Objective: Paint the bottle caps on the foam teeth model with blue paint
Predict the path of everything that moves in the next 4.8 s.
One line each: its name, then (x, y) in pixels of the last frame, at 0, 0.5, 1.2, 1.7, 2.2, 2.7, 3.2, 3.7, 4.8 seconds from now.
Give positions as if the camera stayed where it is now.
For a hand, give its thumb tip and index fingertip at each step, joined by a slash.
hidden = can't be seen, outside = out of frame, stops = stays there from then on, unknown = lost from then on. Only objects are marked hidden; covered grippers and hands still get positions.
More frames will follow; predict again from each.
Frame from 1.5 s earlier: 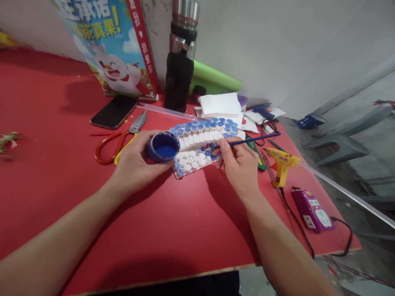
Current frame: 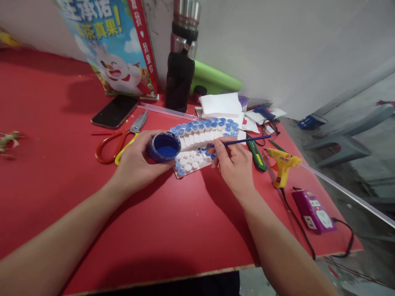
blue paintbrush: (236, 142) (237, 142) (238, 142) (242, 142) stops

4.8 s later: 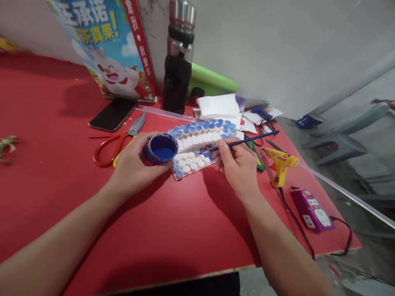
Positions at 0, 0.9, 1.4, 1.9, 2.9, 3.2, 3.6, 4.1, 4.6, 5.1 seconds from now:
blue paintbrush: (241, 141) (239, 143) (232, 142) (235, 143) (235, 142) (238, 142) (235, 144) (235, 143) (233, 145) (236, 143)

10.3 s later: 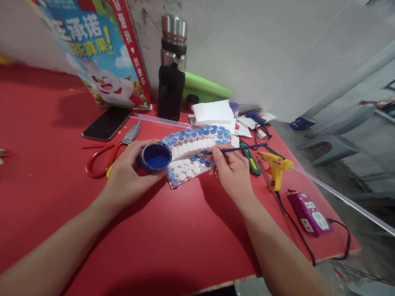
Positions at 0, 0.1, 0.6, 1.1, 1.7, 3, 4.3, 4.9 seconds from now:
blue paintbrush: (232, 150) (232, 149) (234, 147) (226, 149) (236, 147) (231, 148) (231, 143) (217, 146)
right hand: (213, 147)/(211, 154) (212, 147)/(209, 155) (214, 146)/(211, 155) (208, 148)/(207, 156) (215, 144)/(213, 153) (210, 146)/(210, 155) (202, 142)/(198, 151) (188, 149)/(186, 156)

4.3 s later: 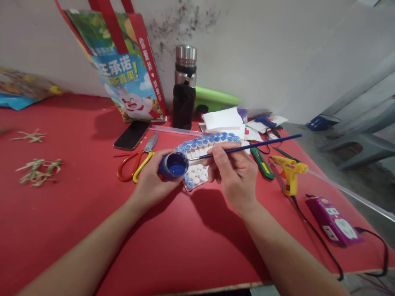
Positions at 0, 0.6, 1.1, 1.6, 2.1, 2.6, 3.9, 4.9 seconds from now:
small jar of blue paint: (174, 167) (177, 168) (171, 165) (180, 176) (181, 176) (181, 175) (181, 174) (167, 162)
blue paintbrush: (241, 148) (228, 151) (248, 146) (245, 144) (240, 146) (277, 140) (236, 151) (243, 151)
left hand: (184, 175)/(176, 154) (184, 177)/(179, 158) (182, 175)/(174, 153) (192, 190)/(193, 159) (192, 191)/(191, 158) (190, 187)/(190, 158) (189, 185)/(187, 161) (182, 171)/(171, 153)
right hand: (216, 149)/(212, 156) (203, 154)/(201, 161) (228, 143)/(222, 151) (227, 141)/(221, 147) (223, 144)/(216, 148) (250, 130)/(241, 138) (206, 158)/(204, 166) (220, 152)/(219, 160)

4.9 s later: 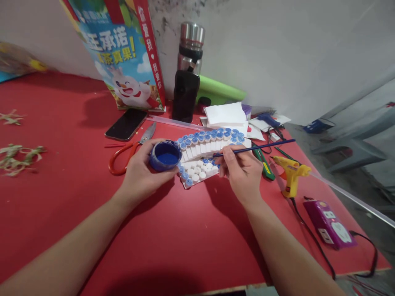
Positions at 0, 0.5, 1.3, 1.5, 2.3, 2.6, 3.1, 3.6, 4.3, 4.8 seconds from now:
blue paintbrush: (251, 149) (240, 150) (243, 148) (239, 150) (239, 148) (238, 149) (236, 150) (239, 149) stops
right hand: (225, 149)/(222, 157) (218, 151)/(217, 158) (222, 149)/(220, 159) (217, 152)/(215, 158) (219, 149)/(217, 159) (217, 150)/(215, 159) (216, 151)/(214, 159) (216, 151)/(215, 160) (220, 148)/(219, 159) (221, 148)/(220, 158)

